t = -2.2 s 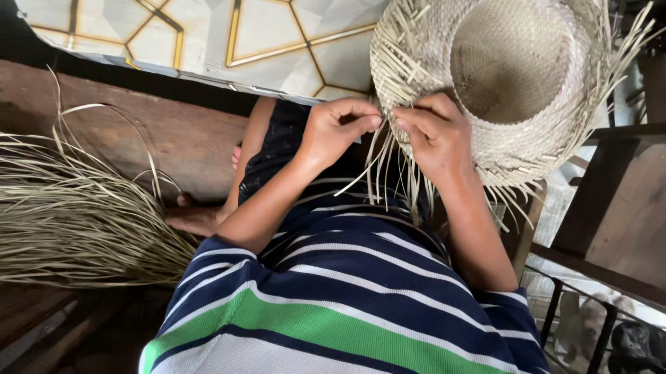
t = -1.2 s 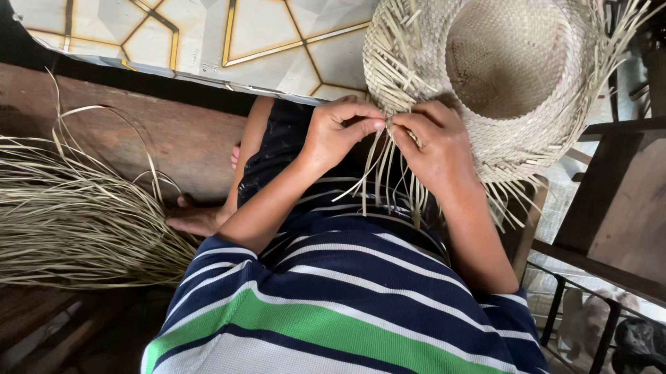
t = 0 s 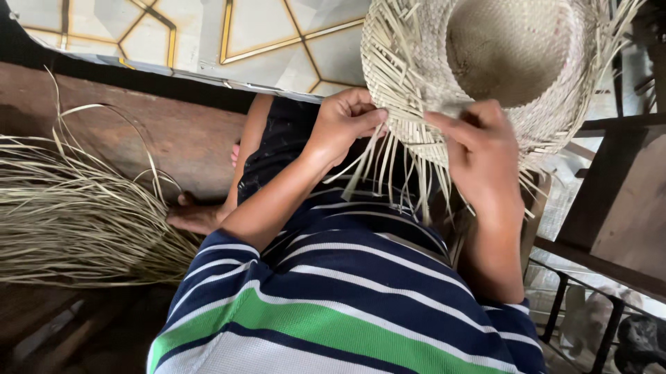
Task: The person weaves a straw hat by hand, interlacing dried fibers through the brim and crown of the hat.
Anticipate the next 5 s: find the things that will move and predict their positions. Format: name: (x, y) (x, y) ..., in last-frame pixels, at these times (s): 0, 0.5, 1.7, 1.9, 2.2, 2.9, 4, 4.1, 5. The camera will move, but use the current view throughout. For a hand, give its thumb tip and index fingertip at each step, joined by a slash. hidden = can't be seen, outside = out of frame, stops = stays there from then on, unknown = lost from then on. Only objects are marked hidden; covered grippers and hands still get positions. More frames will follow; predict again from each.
woven straw hat: (485, 64) (483, 66) (476, 65) (475, 64) (476, 64) (473, 66) stops
left hand: (389, 111)/(385, 105) (388, 113)/(383, 103) (386, 114)/(384, 106) (385, 114)/(384, 108) (387, 117)/(385, 110) (386, 122)/(383, 117) (382, 117)/(383, 115) (383, 116)/(384, 113) (375, 107)/(371, 111)
right hand: (454, 124)/(422, 113) (411, 121)/(398, 126) (421, 128)/(398, 121) (422, 133)/(397, 125) (435, 142)/(408, 133) (414, 134)/(396, 126) (403, 132)/(391, 131) (400, 130)/(389, 129) (386, 122)/(380, 119)

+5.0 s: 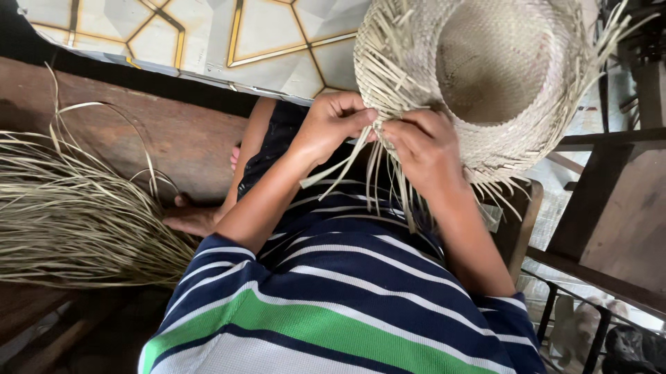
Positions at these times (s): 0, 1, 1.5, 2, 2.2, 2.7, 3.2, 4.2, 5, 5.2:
woven straw hat: (472, 75) (476, 75) (476, 75) (472, 74) (471, 74) (472, 75) (471, 74) (466, 60) (482, 79) (480, 78)
left hand: (380, 114)/(376, 117) (367, 117)/(365, 112) (370, 120)/(371, 115) (366, 120)/(368, 117) (368, 122)/(369, 120) (377, 125)/(382, 112) (381, 134)/(381, 122) (375, 106)/(370, 106) (384, 104)/(386, 100) (390, 122)/(392, 112)
right hand: (390, 129)/(385, 125) (382, 115)/(385, 111) (384, 118)/(388, 114) (384, 120)/(383, 115) (386, 123)/(383, 118) (387, 128)/(386, 122) (391, 129)/(387, 129) (463, 138)/(435, 129) (446, 134)/(436, 118) (425, 155)/(404, 156)

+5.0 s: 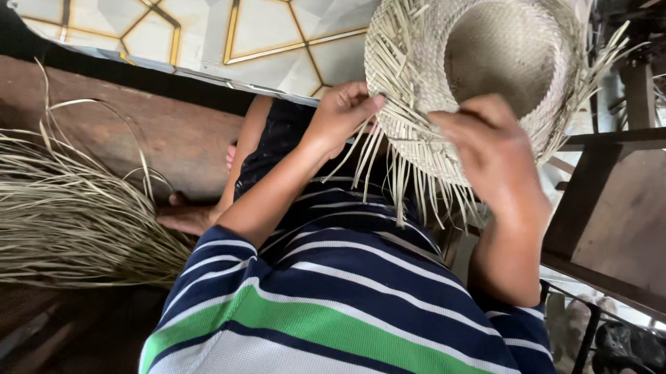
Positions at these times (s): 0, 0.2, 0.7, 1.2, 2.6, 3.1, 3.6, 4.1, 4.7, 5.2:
woven straw hat: (479, 77) (476, 76) (471, 76) (477, 74) (511, 70) (505, 61) (458, 62) stops
small blade with pale purple handle: hidden hidden hidden (481, 108) (480, 200) (616, 239) (516, 157) (522, 158) (544, 174) (441, 166)
left hand: (382, 101)/(384, 97) (388, 119)/(389, 110) (378, 169)/(370, 105) (384, 134)/(385, 114) (495, 151)/(470, 147) (451, 150)/(450, 135) (384, 129)/(378, 113) (380, 163)/(375, 148) (327, 131)/(334, 133) (309, 102)/(316, 95)
right hand: (443, 132)/(433, 115) (423, 152)/(402, 153) (466, 144)/(460, 120) (482, 123)/(481, 104) (480, 175)/(477, 169) (607, 232)/(600, 219) (501, 140)/(528, 119) (504, 142)/(541, 127) (523, 165)/(554, 144) (414, 154)/(409, 148)

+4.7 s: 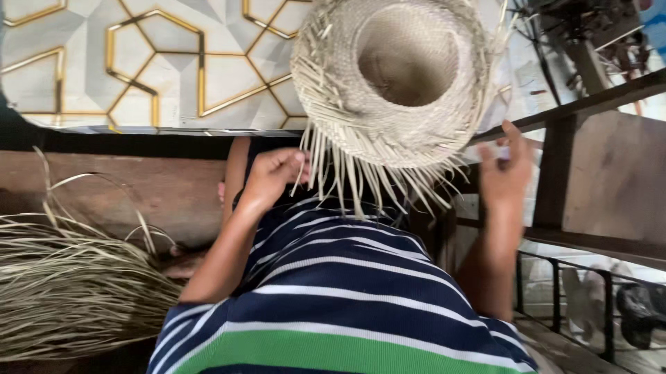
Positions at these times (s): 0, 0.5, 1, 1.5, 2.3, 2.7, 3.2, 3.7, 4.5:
small blade with pale purple handle: (502, 153) (400, 162) (310, 115) (302, 125) (347, 106) (361, 147) hidden hidden hidden
left hand: (300, 156)/(307, 156) (276, 132)/(281, 126) (310, 128)/(311, 124) (320, 136)/(315, 129) (266, 149)/(273, 151) (318, 129)/(324, 136) (327, 117)/(323, 128) (344, 144)/(337, 145) (346, 137)/(348, 137)
right hand: (482, 149)/(502, 124) (375, 157)/(368, 152) (307, 120)/(303, 120) (319, 125)/(317, 132) (327, 106)/(313, 96) (345, 147)/(343, 142) (332, 181)/(329, 179) (382, 146)/(363, 118) (370, 142)/(362, 144)

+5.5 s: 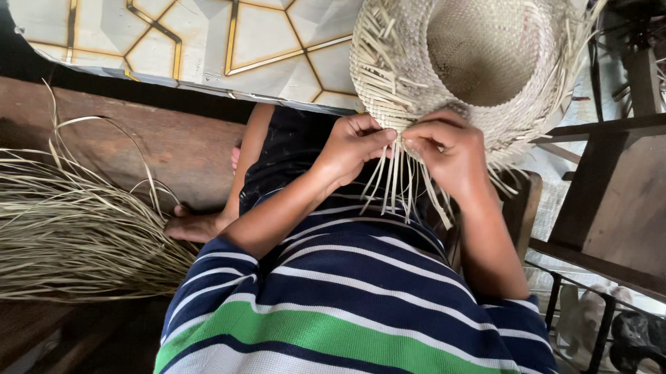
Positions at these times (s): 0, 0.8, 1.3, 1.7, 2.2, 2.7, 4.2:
woven straw hat: (464, 66) (464, 68) (460, 69) (474, 63) (468, 61) (467, 58) (478, 63)
left hand: (395, 131)/(395, 131) (387, 122)/(388, 129) (387, 123)/(386, 127) (365, 95)/(365, 78) (374, 93)/(371, 86) (361, 85)/(363, 77) (357, 101)/(364, 87)
right hand: (407, 136)/(405, 133) (420, 138)/(405, 140) (402, 138)/(392, 139) (390, 110)/(392, 95) (396, 112)/(387, 113) (399, 102)/(390, 105) (394, 101)/(393, 95)

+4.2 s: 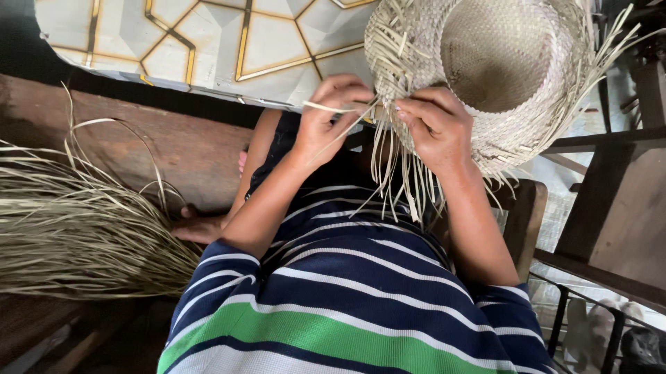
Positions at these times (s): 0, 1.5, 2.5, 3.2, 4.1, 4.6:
woven straw hat: (481, 71) (475, 69) (472, 72) (474, 73) (470, 66) (465, 66)
left hand: (363, 106)/(370, 93) (372, 118)/(376, 113) (377, 118)/(379, 110) (392, 135)/(390, 126) (387, 118)/(372, 124) (390, 124)/(383, 114)
right hand: (399, 107)/(398, 101) (399, 113)/(395, 109) (394, 120)/(395, 120) (418, 147)/(403, 139) (482, 134)/(473, 123) (427, 131)/(412, 135)

